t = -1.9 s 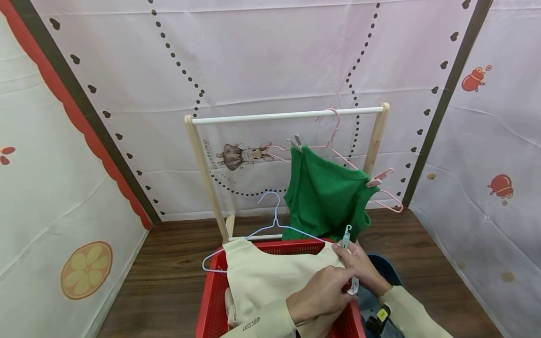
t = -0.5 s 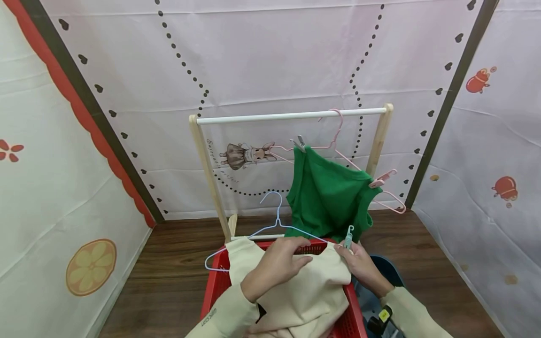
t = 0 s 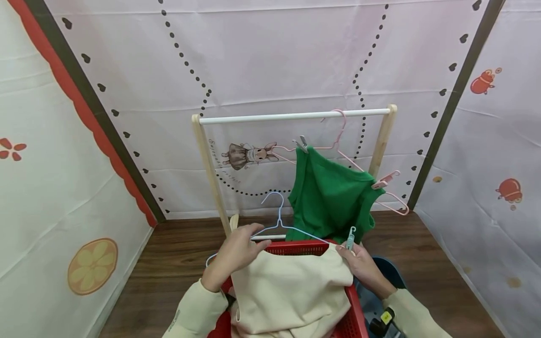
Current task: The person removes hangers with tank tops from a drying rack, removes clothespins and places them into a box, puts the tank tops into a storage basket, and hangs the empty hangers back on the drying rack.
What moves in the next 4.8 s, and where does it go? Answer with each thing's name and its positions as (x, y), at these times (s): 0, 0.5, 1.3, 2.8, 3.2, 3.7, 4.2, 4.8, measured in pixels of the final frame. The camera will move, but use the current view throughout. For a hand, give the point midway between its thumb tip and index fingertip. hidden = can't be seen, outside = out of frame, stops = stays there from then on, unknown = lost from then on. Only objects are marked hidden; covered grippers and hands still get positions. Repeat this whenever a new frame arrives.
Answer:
light blue hanger: (280, 225) (279, 226) (277, 227) (269, 231) stops
pale teal clothespin: (351, 239) (350, 240) (350, 240) (353, 241) (352, 245) (351, 249) stops
left hand: (258, 234) (238, 234) (230, 252) (222, 257) (221, 257) stops
right hand: (326, 247) (326, 248) (326, 248) (329, 243) (333, 242) (337, 245) stops

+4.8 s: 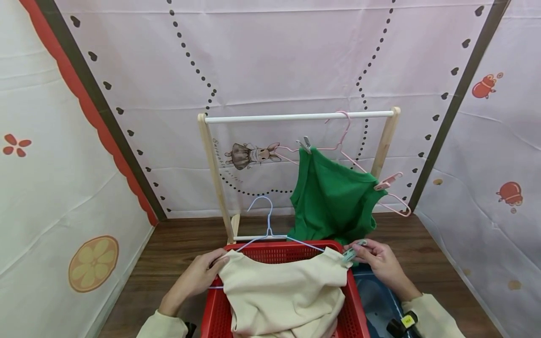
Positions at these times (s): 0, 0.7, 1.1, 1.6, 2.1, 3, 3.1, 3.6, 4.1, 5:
pale teal clothespin: (353, 253) (357, 248) (362, 248) (368, 250) (374, 252) (386, 258) (387, 259) (386, 263) (383, 269) (379, 279)
right hand: (340, 244) (346, 238) (354, 238) (361, 241) (365, 245) (372, 251) (372, 252) (369, 257) (363, 267) (360, 283)

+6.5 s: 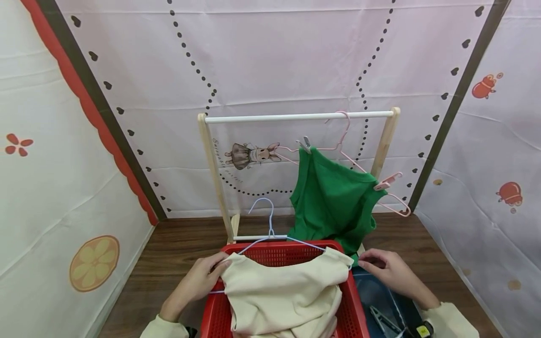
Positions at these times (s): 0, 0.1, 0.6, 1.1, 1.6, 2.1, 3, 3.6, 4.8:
light blue hanger: (271, 236) (272, 235) (276, 239) (280, 243) (283, 244) (286, 243) (304, 234) (309, 232) (320, 221)
right hand: (347, 259) (343, 255) (315, 247) (304, 248) (306, 253) (310, 251) (327, 245) (332, 244) (337, 243)

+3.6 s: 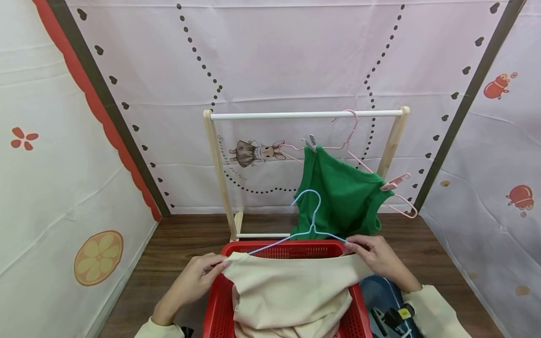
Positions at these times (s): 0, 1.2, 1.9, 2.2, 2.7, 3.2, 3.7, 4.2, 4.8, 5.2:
light blue hanger: (313, 231) (325, 220) (318, 206) (310, 205) (308, 198) (299, 192) (294, 188) (285, 184) (277, 179) (267, 175)
left hand: (221, 263) (216, 261) (223, 272) (231, 275) (221, 266) (212, 258) (216, 257) stops
right hand: (336, 244) (342, 243) (329, 244) (320, 245) (309, 244) (300, 239) (291, 231) (281, 216) (269, 202) (259, 194)

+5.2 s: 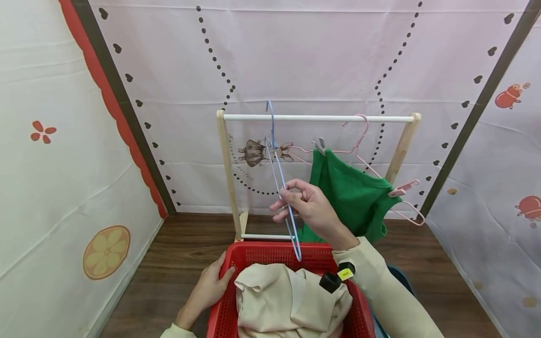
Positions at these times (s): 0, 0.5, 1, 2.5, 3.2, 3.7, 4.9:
light blue hanger: (280, 176) (270, 172) (264, 178) (264, 184) stops
right hand: (269, 195) (257, 189) (249, 192) (271, 203) (323, 203) (374, 190) (394, 188)

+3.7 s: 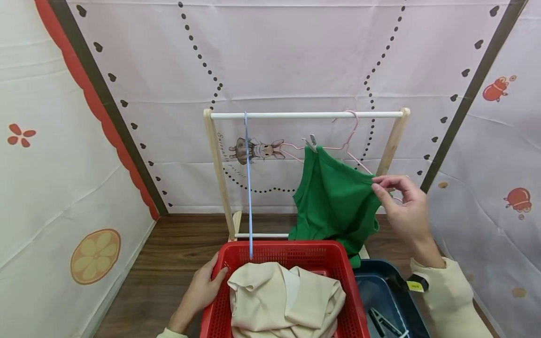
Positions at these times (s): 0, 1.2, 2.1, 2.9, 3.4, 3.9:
pink clothespin: (392, 185) (392, 185) (394, 184) (399, 181) (404, 178) (409, 179)
right hand: (364, 186) (384, 184) (367, 191) (370, 188) (374, 187) (377, 188)

